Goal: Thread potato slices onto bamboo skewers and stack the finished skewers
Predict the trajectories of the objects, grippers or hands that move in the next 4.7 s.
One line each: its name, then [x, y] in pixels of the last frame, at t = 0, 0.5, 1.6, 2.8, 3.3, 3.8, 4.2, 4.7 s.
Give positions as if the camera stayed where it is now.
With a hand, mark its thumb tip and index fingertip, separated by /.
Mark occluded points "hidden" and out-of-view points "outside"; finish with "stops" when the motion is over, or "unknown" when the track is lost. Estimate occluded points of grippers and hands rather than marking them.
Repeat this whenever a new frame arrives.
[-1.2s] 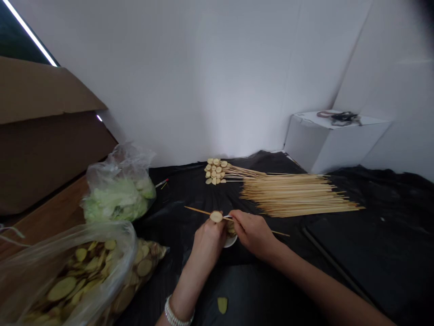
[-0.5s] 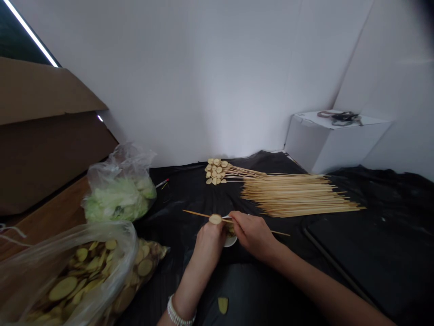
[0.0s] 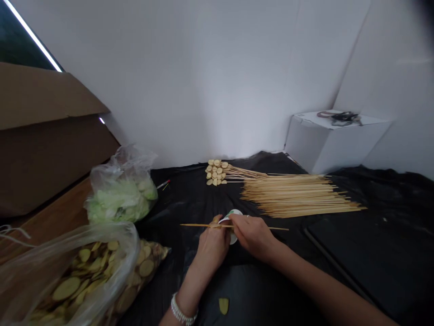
bamboo skewer: [235, 226] [236, 222] [257, 215] [252, 216] [252, 219] [254, 220] [257, 220] [258, 223]
round potato slice: [216, 219] [218, 219] [230, 197] [225, 204] [221, 209] [221, 210] stops
half-round potato slice: hidden hidden [221, 207] [196, 201] [191, 200] [189, 200] [190, 201] [193, 203]
white paper cup: [233, 228] [231, 230] [234, 218] stops
left hand: [226, 230]/[232, 223] [227, 228]/[235, 221] [219, 212]/[219, 209] [199, 205]/[196, 199] [192, 205]/[192, 200] [191, 205]/[190, 200] [192, 205]/[191, 202] [196, 205]/[193, 206]
right hand: [234, 224]/[229, 223] [235, 221]/[230, 221] [241, 207]/[241, 201] [239, 213]/[235, 208] [238, 217]/[234, 217] [239, 217]/[233, 215] [242, 217]/[235, 216] [241, 220]/[236, 220]

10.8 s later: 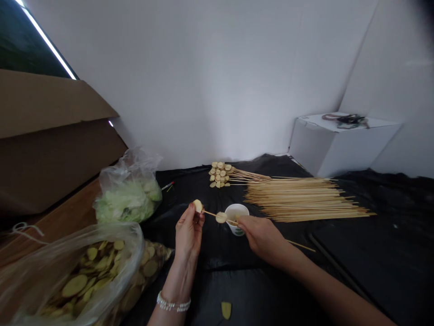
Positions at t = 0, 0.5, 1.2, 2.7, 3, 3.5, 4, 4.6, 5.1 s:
bamboo skewer: [257, 230] [258, 230] [261, 223] [262, 234] [261, 236] [261, 235] [260, 237] stops

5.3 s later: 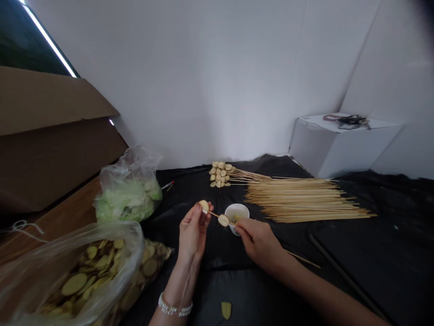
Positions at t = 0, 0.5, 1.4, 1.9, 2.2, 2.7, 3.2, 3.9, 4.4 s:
bamboo skewer: [261, 237] [259, 240] [250, 249] [250, 248] [251, 247] [251, 247] [244, 253] [241, 258] [243, 251]
round potato slice: [223, 220] [221, 221] [216, 224] [216, 223] [216, 223] [216, 222] [208, 226] [206, 230] [210, 222]
half-round potato slice: [204, 206] [202, 206] [199, 208] [199, 208] [200, 207] [201, 207] [195, 212] [193, 214] [204, 211]
left hand: [201, 206]/[203, 205] [197, 203]/[203, 198] [195, 204]/[199, 203] [196, 204]/[200, 203] [197, 204]/[201, 204] [196, 205]/[201, 202] [190, 206]/[196, 204] [188, 208]/[195, 208] [200, 206]/[207, 206]
right hand: [238, 228]/[238, 238] [235, 230]/[235, 238] [231, 235]/[229, 246] [231, 235]/[230, 245] [232, 234]/[230, 244] [229, 233]/[227, 244] [226, 240]/[223, 249] [224, 246]/[221, 256] [227, 238]/[222, 247]

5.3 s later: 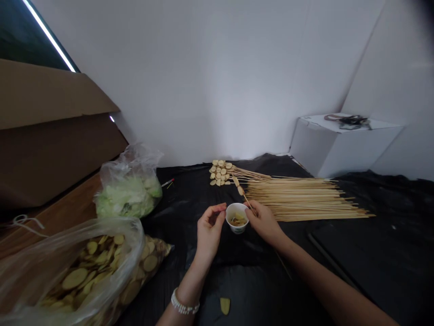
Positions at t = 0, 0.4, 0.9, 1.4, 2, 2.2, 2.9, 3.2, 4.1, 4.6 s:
bamboo skewer: [260, 225] [256, 225] [255, 226] [248, 227] [251, 228] [255, 227] [258, 221] [257, 222] [251, 226] [255, 228]
round potato slice: [241, 190] [237, 191] [232, 195] [224, 201] [226, 201] [231, 195] [237, 191] [235, 194] [227, 201] [232, 196]
half-round potato slice: [236, 181] [231, 183] [225, 186] [215, 192] [216, 192] [224, 186] [230, 183] [227, 186] [216, 193] [223, 188]
white paper cup: [237, 218] [235, 218] [233, 221] [231, 228] [232, 227] [233, 222] [234, 217] [234, 217] [230, 217] [232, 228]
left hand: [226, 212]/[225, 209] [229, 216]/[228, 213] [233, 223]/[237, 217] [235, 231]/[239, 224] [235, 228]/[238, 226] [234, 225]/[234, 225] [216, 208]/[214, 200] [218, 208]/[216, 200] [223, 217]/[221, 208] [223, 229]/[236, 219]
right hand: [246, 209]/[241, 209] [245, 212]/[238, 207] [242, 215]/[234, 209] [238, 222]/[230, 217] [239, 220]/[230, 214] [240, 216]/[233, 213] [244, 209]/[239, 207] [242, 211]/[239, 214] [239, 219]/[241, 227] [241, 222]/[236, 210]

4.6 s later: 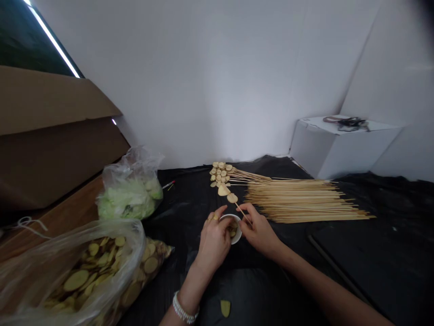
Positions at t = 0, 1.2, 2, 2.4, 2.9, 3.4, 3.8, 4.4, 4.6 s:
round potato slice: [232, 197] [237, 194] [226, 202] [220, 212] [219, 216] stops
half-round potato slice: [223, 190] [229, 187] [216, 193] [211, 203] [209, 207] stops
small potato slice: hidden [227, 213] [209, 205] [200, 204] [195, 203] stops
white paper cup: [233, 229] [231, 219] stops
left hand: [224, 230]/[237, 221] [223, 214]/[226, 215] [209, 209]/[207, 202] [199, 206]/[197, 201] [193, 205]/[191, 200] [193, 204]/[190, 200] [195, 205]/[191, 200] stops
right hand: [242, 223]/[237, 212] [244, 216]/[240, 209] [240, 218]/[231, 213] [236, 225]/[231, 233] [236, 228]/[228, 232] [236, 229]/[226, 231] [237, 229]/[228, 232] [242, 231]/[231, 229] [242, 232]/[233, 228]

